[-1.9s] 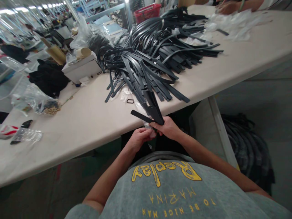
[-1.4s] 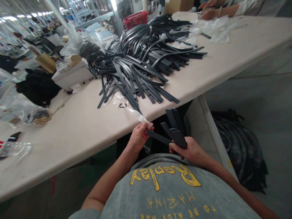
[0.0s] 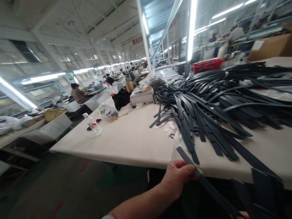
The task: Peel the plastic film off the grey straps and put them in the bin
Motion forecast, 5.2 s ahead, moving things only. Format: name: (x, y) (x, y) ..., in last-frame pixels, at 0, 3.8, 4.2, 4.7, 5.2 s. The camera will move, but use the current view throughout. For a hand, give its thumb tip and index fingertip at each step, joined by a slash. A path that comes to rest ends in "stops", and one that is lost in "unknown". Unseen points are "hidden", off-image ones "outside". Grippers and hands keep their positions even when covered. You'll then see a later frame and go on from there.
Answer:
bunch of dark grey straps: hidden (178, 198) (200, 198) (228, 165) (285, 176)
dark grey strap: (212, 192) (161, 179) (151, 195) (156, 209) (202, 211)
clear plastic sleeve: (182, 153) (158, 175) (147, 193) (172, 161) (205, 209)
left hand: (197, 168)/(201, 170) (157, 178)/(164, 175) (118, 173)/(119, 167) (165, 180)/(168, 176) (201, 203)/(204, 192)

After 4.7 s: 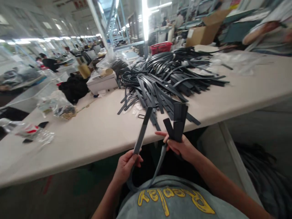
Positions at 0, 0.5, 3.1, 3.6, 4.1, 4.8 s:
bunch of dark grey straps: (177, 125) (203, 120) (253, 210) (198, 138) (172, 138) (168, 139)
dark grey strap: (132, 182) (165, 164) (284, 189) hidden hidden hidden
clear plastic sleeve: (141, 137) (166, 161) hidden hidden hidden hidden
left hand: (137, 155)/(140, 151) (164, 159)/(166, 150) (163, 151)/(162, 148) (185, 150)/(184, 146) (168, 143)/(168, 144) (162, 143)/(160, 151)
right hand: (166, 141)/(164, 142) (185, 132)/(180, 133) outside (190, 151)/(185, 152) (165, 149)/(168, 156) (164, 150)/(167, 159)

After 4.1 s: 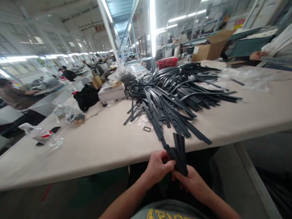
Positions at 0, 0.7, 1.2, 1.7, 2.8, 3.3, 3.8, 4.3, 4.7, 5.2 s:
bunch of dark grey straps: (179, 157) (175, 158) (184, 158) (185, 154) (151, 137) (159, 138) (167, 145) (158, 155) (157, 156) (150, 158)
dark grey strap: hidden hidden (170, 162) (174, 157) (145, 145) (151, 146) (157, 152) (148, 162) (147, 163) (142, 164)
clear plastic sleeve: hidden hidden hidden (141, 117) (152, 158) (148, 142) (11, 134) (95, 150) (99, 152) (101, 153)
left hand: (175, 163)/(175, 163) (169, 161)/(166, 170) (146, 132)/(147, 136) (138, 122)/(139, 124) (151, 167)/(148, 171) (153, 161)/(154, 164) (15, 130)/(29, 130) (122, 152)/(122, 152) (126, 155)/(126, 157) (128, 156)/(130, 159)
right hand: (171, 170)/(174, 178) (171, 170)/(174, 180) (176, 169)/(178, 182) (178, 163)/(180, 175) (149, 150)/(152, 153) (156, 151)/(156, 155) (162, 158)/(162, 164) (152, 169)/(155, 175) (151, 170)/(154, 176) (147, 170)/(149, 176)

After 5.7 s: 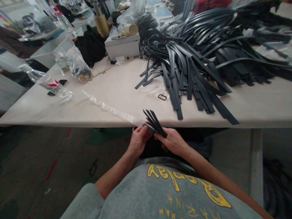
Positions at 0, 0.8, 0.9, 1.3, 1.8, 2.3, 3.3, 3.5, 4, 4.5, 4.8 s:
bunch of dark grey straps: (155, 123) (170, 126) (161, 128) (163, 129) (170, 133) (171, 134) (168, 134) (186, 120) (172, 147) (221, 133) (260, 122)
dark grey strap: (150, 128) (145, 127) (143, 125) (143, 124) (140, 125) (137, 123) (136, 116) (137, 118) (138, 123) (139, 141) (180, 158)
clear plastic sleeve: (113, 111) (117, 112) (123, 107) (128, 109) (124, 113) (122, 111) (125, 107) (126, 108) (128, 113) (135, 137) (179, 155)
left hand: (147, 127)/(147, 128) (149, 129)/(150, 129) (154, 131)/(155, 131) (157, 133)/(158, 132) (152, 131)/(153, 130) (151, 129)/(150, 128) (155, 132)/(154, 132) (154, 132)/(154, 133) (146, 130)/(150, 126) (110, 96)/(113, 92) (187, 137)/(189, 137)
right hand: (153, 134)/(155, 139) (163, 135)/(167, 143) (161, 136)/(165, 142) (163, 137)/(167, 144) (165, 139)/(167, 144) (166, 139)/(169, 145) (166, 142)/(167, 148) (170, 134)/(165, 132) (164, 145)/(158, 146) unknown

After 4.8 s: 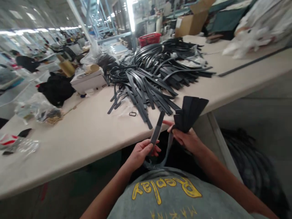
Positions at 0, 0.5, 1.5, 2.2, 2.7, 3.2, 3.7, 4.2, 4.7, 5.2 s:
bunch of dark grey straps: (188, 114) (193, 123) (264, 164) (253, 173) (244, 180) (164, 130) (162, 134) (175, 131) (170, 125) (144, 119)
dark grey strap: (154, 166) (175, 149) (273, 129) hidden hidden hidden hidden hidden hidden hidden
clear plastic sleeve: (153, 163) (175, 149) (252, 118) hidden hidden hidden hidden hidden hidden hidden
dark grey strap: hidden hidden hidden hidden hidden hidden (148, 136) (161, 134) (157, 131) (133, 125)
clear plastic sleeve: hidden hidden hidden hidden hidden hidden hidden (123, 111) (129, 118) (139, 144)
left hand: (154, 143)/(159, 142) (182, 143)/(182, 142) (159, 141)/(159, 140) (162, 148)/(159, 144) (166, 151)/(164, 145) (167, 141)/(165, 140) (146, 135)/(147, 137) (117, 115)/(118, 115) (126, 134)/(126, 138) (141, 164)/(139, 167)
right hand: (171, 129)/(167, 130) (179, 131)/(174, 133) outside unknown

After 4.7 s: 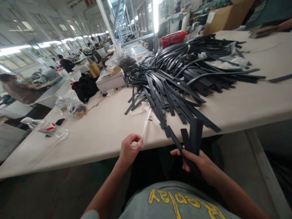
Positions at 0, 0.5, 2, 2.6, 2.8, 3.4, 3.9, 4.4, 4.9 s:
bunch of dark grey straps: (193, 139) (162, 127) (171, 130) (238, 167) (255, 207) (227, 210) (242, 192) (233, 193) (215, 180)
dark grey strap: (176, 142) (150, 131) (156, 134) (199, 161) (205, 180) (212, 184) (201, 177) (193, 179) (179, 170)
clear plastic sleeve: (146, 123) (154, 153) (166, 164) (174, 146) (177, 144) (183, 147) (170, 141) (161, 140) (153, 138)
left hand: (142, 140)/(141, 143) (155, 176)/(153, 179) (173, 186)/(175, 184) (180, 161)/(178, 163) (189, 159)/(186, 159) (197, 162)/(196, 161) (190, 160)/(191, 158) (189, 170)/(192, 167) (176, 164)/(182, 162)
right hand: (181, 148)/(173, 153) (155, 140)/(154, 141) (164, 144)/(161, 143) (212, 175)/(208, 185) (225, 205)/(222, 215) (235, 217)/(227, 212) (222, 202)/(218, 212) (209, 195)/(211, 211) (198, 187)/(203, 201)

